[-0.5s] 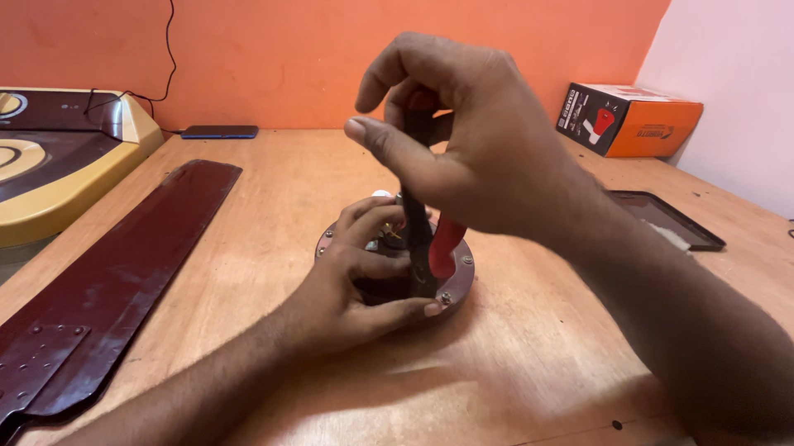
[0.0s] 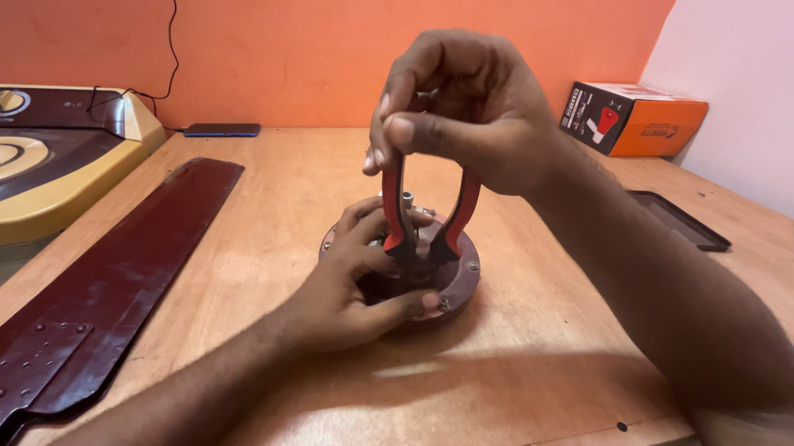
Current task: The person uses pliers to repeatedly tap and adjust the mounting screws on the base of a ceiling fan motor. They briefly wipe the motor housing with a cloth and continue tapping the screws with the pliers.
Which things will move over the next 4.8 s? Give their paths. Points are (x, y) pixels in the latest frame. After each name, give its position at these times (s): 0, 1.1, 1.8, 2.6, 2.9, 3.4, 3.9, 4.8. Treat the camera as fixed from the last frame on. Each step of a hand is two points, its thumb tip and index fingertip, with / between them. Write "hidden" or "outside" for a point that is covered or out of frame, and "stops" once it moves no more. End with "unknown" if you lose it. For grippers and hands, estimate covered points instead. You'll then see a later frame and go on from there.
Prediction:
red and black pliers: (424, 217) (418, 226) (442, 210) (429, 221) (423, 209) (420, 223) (421, 227) (436, 207)
left hand: (435, 312)/(438, 274) (436, 309)/(444, 260) (435, 321)/(441, 276) (436, 320)/(431, 284) (440, 314)/(433, 281) (441, 313)/(438, 287) (442, 311)/(452, 261) (439, 320)/(432, 272)
right hand: (397, 124)/(406, 122) (365, 145)/(383, 120) (465, 153)/(418, 103) (360, 138)/(361, 124) (379, 127)/(351, 104) (349, 141)/(322, 85) (371, 137)/(349, 91) (455, 143)/(387, 112)

